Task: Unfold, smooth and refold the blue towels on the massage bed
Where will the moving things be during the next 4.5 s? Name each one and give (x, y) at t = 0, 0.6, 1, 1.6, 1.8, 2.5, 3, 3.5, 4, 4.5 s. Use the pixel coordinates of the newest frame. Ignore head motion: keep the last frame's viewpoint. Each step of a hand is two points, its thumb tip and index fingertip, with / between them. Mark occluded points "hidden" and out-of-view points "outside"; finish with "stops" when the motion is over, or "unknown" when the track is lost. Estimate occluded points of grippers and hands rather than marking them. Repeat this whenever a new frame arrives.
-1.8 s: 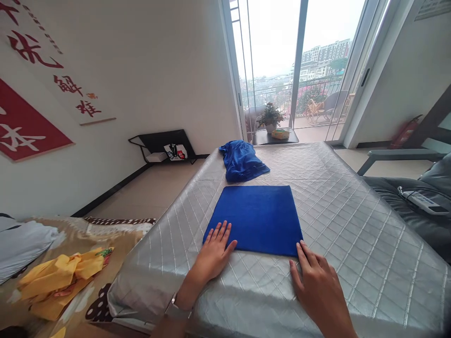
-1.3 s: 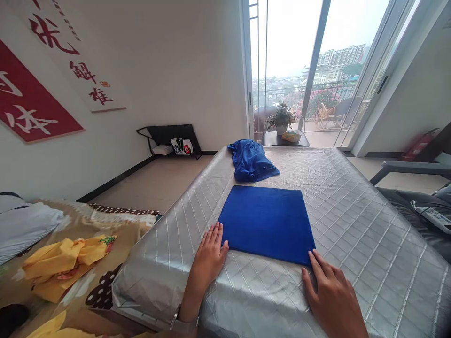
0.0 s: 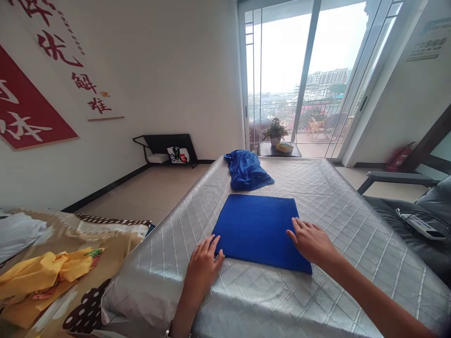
left hand: (220, 250)/(220, 237) (267, 250)/(269, 236) (292, 237)/(287, 221) (234, 224)/(226, 213) (235, 224)/(227, 212) unknown
right hand: (290, 233)/(292, 221) (290, 233)/(294, 219) (292, 234)/(292, 220) (292, 234)/(293, 221) (293, 234)/(292, 222) (287, 219)/(291, 208) (287, 218)/(292, 208) (289, 218)/(291, 208) (289, 219)/(292, 208) (286, 209)/(290, 201)

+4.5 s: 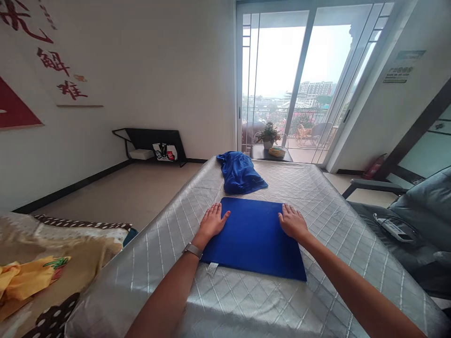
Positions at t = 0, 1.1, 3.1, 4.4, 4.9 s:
left hand: (229, 212)/(221, 204) (289, 214)/(284, 206) (228, 205)/(222, 199) (255, 206)/(247, 198) (275, 215)/(272, 207)
right hand: (280, 214)/(284, 206) (282, 215)/(282, 204) (316, 203)/(310, 187) (279, 216)/(284, 207) (280, 217)/(284, 208)

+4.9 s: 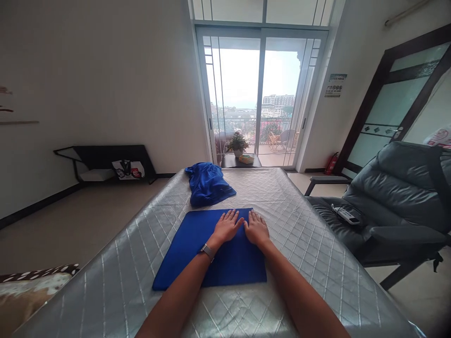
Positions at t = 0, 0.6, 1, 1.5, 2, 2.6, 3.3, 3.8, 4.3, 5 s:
left hand: (242, 221)/(239, 213) (202, 218)/(194, 211) (202, 219)/(194, 212) (201, 216)/(193, 210) (248, 217)/(247, 211) (198, 220)/(191, 213) (200, 219)/(193, 212) (211, 220)/(205, 211) (239, 229)/(235, 219) (194, 234)/(187, 225)

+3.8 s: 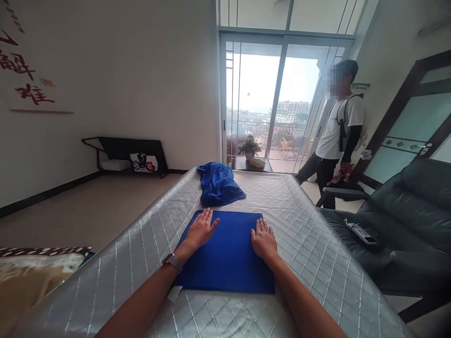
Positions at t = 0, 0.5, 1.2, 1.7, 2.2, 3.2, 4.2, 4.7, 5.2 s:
left hand: (220, 221)/(214, 211) (248, 234)/(244, 223) (202, 233)/(196, 222) (200, 232)/(194, 221) (267, 246)/(265, 232) (200, 240)/(196, 227) (264, 272)/(261, 246) (197, 267)/(195, 245) (195, 269)/(193, 245)
right hand: (253, 229)/(258, 220) (254, 231)/(258, 220) (255, 232)/(258, 221) (254, 243)/(259, 230) (257, 248)/(256, 233) (255, 248)/(260, 233) (259, 274)/(258, 255) (256, 274)/(257, 258) unknown

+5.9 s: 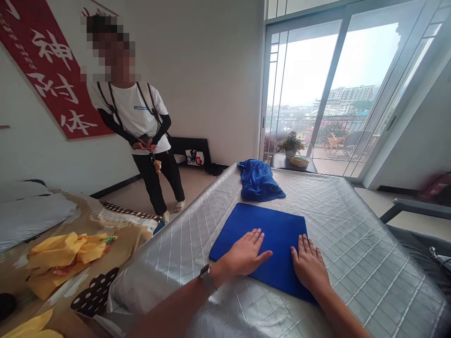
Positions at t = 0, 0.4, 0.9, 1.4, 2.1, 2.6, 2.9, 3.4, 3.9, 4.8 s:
left hand: (270, 252)/(263, 234) (289, 251)/(284, 234) (241, 236)/(234, 222) (241, 236)/(236, 221) (301, 227)/(295, 217) (250, 213)/(244, 205) (247, 212)/(240, 205) (246, 212)/(240, 205) (302, 241)/(298, 227) (246, 214)/(238, 207)
right hand: (294, 250)/(300, 237) (295, 251)/(300, 237) (295, 251)/(300, 238) (294, 226)/(299, 218) (296, 227)/(299, 218) (295, 226)/(299, 217) (295, 226)/(300, 217) (296, 235)/(301, 225) stops

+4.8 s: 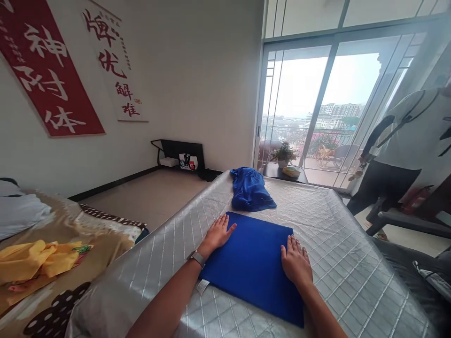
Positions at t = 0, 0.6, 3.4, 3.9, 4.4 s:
left hand: (235, 225)/(228, 216) (234, 223)/(229, 216) (230, 235)/(231, 222) (233, 226)/(227, 217) (233, 227)/(228, 219)

